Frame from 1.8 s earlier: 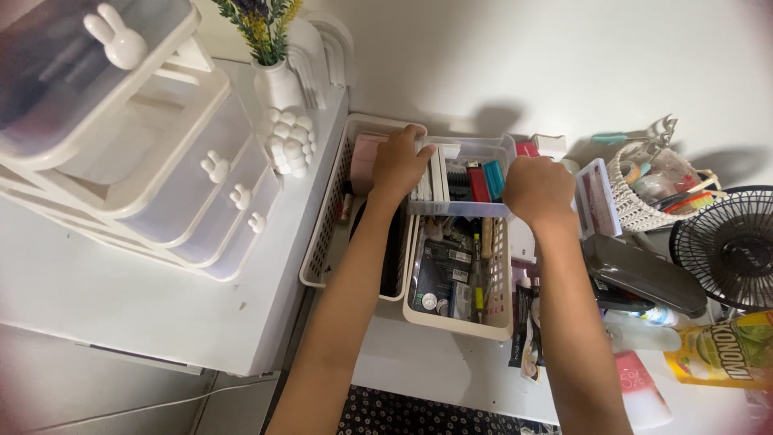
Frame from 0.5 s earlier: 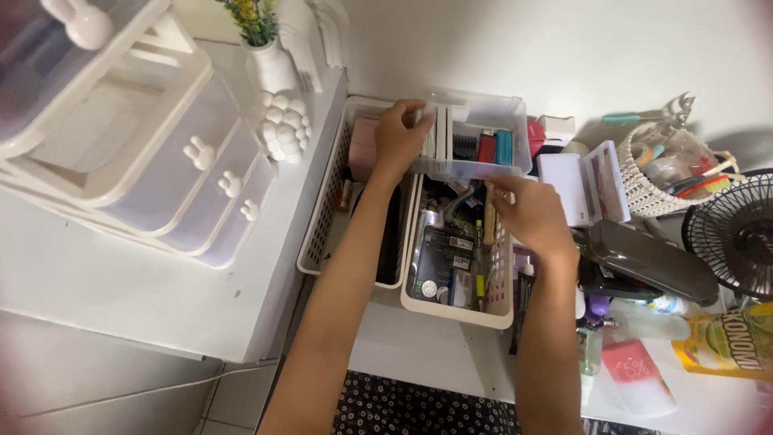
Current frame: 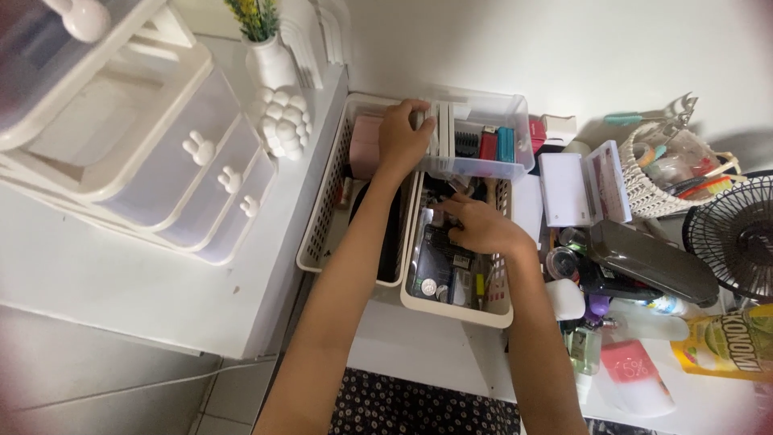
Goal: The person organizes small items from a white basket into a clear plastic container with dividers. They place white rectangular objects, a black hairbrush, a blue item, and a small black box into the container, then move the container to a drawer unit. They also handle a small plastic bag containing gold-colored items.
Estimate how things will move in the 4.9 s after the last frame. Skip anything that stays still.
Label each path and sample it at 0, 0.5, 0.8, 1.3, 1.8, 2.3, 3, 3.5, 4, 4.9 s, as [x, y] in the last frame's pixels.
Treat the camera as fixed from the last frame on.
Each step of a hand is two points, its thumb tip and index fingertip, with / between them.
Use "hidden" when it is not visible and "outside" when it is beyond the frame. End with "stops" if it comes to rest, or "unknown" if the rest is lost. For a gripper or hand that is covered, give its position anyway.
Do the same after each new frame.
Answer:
flat black plastic package: [440, 257] [447, 258] [480, 191] [463, 172] [401, 144] [396, 158] [400, 165] [392, 178] [368, 210] [368, 210]
left hand: [430, 118]/[427, 104] [432, 112]/[427, 99] [445, 96]/[455, 86] [462, 164]/[480, 154] [374, 98]/[384, 98] [380, 106]/[389, 118] [394, 106]/[394, 128] [386, 112]/[390, 135] [404, 98]/[379, 113] [422, 134]/[435, 110]
right hand: [450, 228]/[433, 208] [468, 240]/[476, 229] [526, 179]/[532, 180] [501, 163]/[518, 136] [484, 190]/[476, 180] [442, 216]/[447, 218] [443, 226]/[434, 194] [456, 214]/[442, 198] [464, 197]/[453, 193] [459, 221]/[444, 201]

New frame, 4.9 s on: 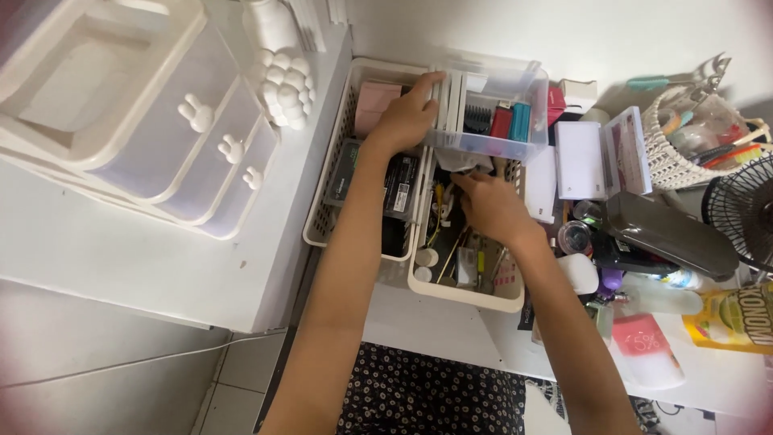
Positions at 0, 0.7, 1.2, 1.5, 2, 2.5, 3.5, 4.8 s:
clear plastic drawer: [488, 111] [485, 118] [485, 118] [489, 109] [491, 118] [495, 117] [486, 128] [487, 137]
small white earbud: hidden hidden hidden hidden [519, 82] [537, 82] [536, 99] [536, 99]
left hand: [430, 102]/[444, 76] [431, 106]/[437, 91] [437, 111]/[441, 94] [444, 107]/[446, 89] [440, 116]/[444, 96] [439, 110]/[444, 91] [430, 121]/[438, 101] [430, 129]/[440, 110]
right hand: [467, 195]/[451, 174] [439, 208]/[442, 192] [446, 209]/[443, 203] [454, 202]/[449, 202] [507, 127]/[511, 118] [495, 103]/[494, 101] [458, 264]/[455, 247] [494, 116]/[495, 113]

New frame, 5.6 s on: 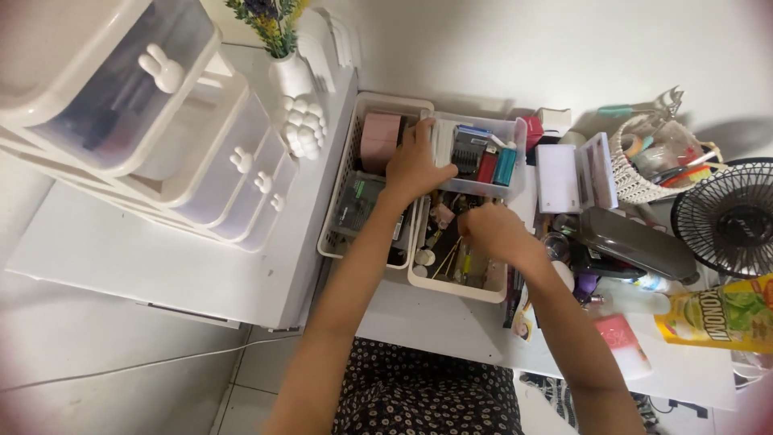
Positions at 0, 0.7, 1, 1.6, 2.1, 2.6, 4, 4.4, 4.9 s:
clear plastic drawer: [472, 155] [472, 156] [473, 156] [473, 153] [467, 144] [458, 112] [450, 105] [456, 108] [460, 115]
small silver rectangular piece: hidden [489, 183] [506, 159] [458, 96] stops
small clear plastic bag: hidden hidden hidden hidden hidden [447, 175] [453, 209] stops
left hand: [457, 169]/[431, 123] [450, 168]/[431, 122] [453, 168]/[435, 122] [450, 164]/[432, 119] [443, 147]/[420, 109] [427, 130]/[396, 97] [422, 126]/[392, 92] [428, 127]/[397, 92] [432, 131]/[405, 95]
right hand: [467, 238]/[475, 241] [502, 202]/[496, 192] [505, 154]/[513, 149] [474, 214]/[475, 220] [449, 266]/[436, 241] [469, 187]/[460, 179] [450, 171]/[457, 165] [458, 174]/[456, 175] [459, 174]/[455, 173]

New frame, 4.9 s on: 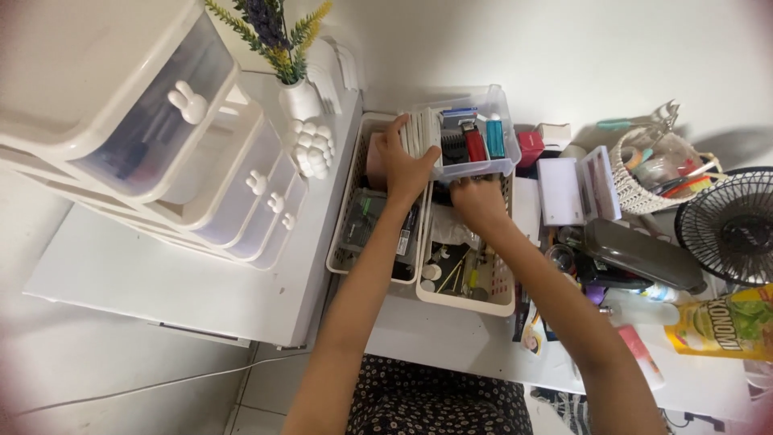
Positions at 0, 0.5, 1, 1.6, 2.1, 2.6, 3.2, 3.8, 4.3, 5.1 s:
clear plastic drawer: [461, 134] [459, 129] [452, 123] [475, 167] stops
stack of white rectangular strips: [422, 133] [422, 133] [422, 133] [422, 133] [455, 155] [448, 144] [456, 129] [421, 114] [418, 126] [423, 131]
blue and white card: hidden hidden [490, 188] [537, 160] [525, 157] [523, 158] [512, 132] [448, 147] [442, 153] [441, 157]
left hand: [435, 150]/[408, 117] [428, 147]/[398, 115] [420, 142]/[387, 115] [459, 178]/[437, 139] [455, 174]/[430, 151] [462, 168]/[453, 130] [460, 147]/[432, 110] [431, 122]/[391, 91] [426, 135]/[389, 102] [427, 138]/[393, 108]
right hand: [462, 190]/[458, 189] [456, 184]/[451, 184] [486, 194]/[482, 190] [556, 162]/[559, 159] [544, 162]/[545, 161] [542, 161]/[543, 160] [530, 140]/[533, 135] [466, 135]/[470, 123] [461, 143]/[460, 133] [454, 151]/[448, 142]

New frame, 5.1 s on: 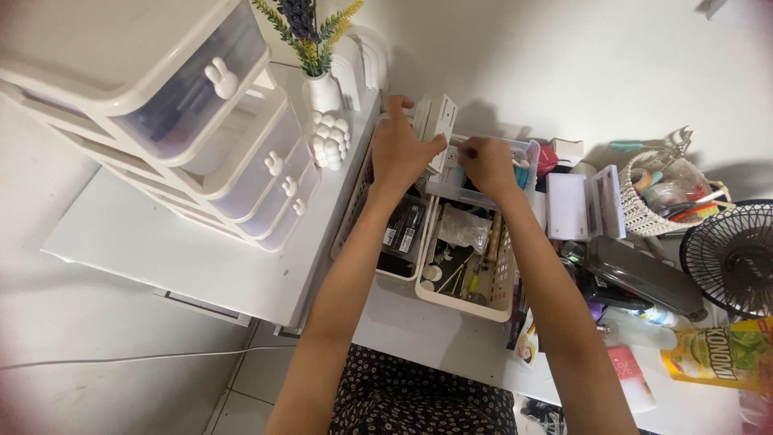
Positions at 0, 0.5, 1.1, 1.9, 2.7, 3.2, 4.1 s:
clear plastic drawer: [478, 173] [478, 173] [478, 173] [478, 173] [485, 171] [435, 156] [341, 186]
stack of white rectangular strips: [435, 128] [466, 135] [469, 144] [473, 149] [158, 231] stops
left hand: [439, 137]/[408, 105] [469, 150]/[449, 118] [469, 159]/[449, 129] [461, 155]/[459, 130] [451, 132]/[431, 128] [358, 158]/[345, 118] [251, 217]/[211, 182]
right hand: [465, 155]/[460, 146] [474, 154]/[474, 155] [468, 156]/[467, 148] [470, 151]/[464, 145] [532, 164]/[533, 167] [526, 186]/[516, 134] [400, 238]/[433, 183]

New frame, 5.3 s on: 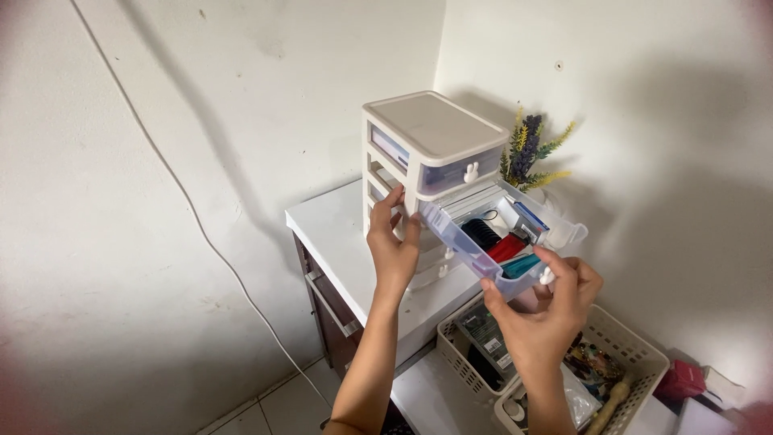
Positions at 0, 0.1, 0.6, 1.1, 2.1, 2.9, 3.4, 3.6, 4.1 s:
clear plastic drawer: [498, 237] [496, 236] [444, 202] [441, 189] stops
small clear plastic bag: [576, 396] [576, 396] [576, 396] [576, 396] [575, 379] [593, 366] [590, 363] [588, 363] [597, 364]
left hand: [411, 216]/[400, 187] [410, 216]/[403, 190] [413, 214]/[403, 193] [423, 233]/[417, 214] [575, 366]/[571, 363] [581, 345]/[596, 338] [584, 323]/[588, 322] [580, 324]/[590, 331] [585, 341]/[590, 339]
right hand: [485, 280]/[534, 251] [482, 279]/[531, 251] [441, 234]/[462, 214] [445, 256]/[459, 220] [565, 395]/[579, 378] [609, 369]/[609, 369] [610, 370]/[607, 372] [609, 371]/[605, 374] [616, 371]/[612, 374]

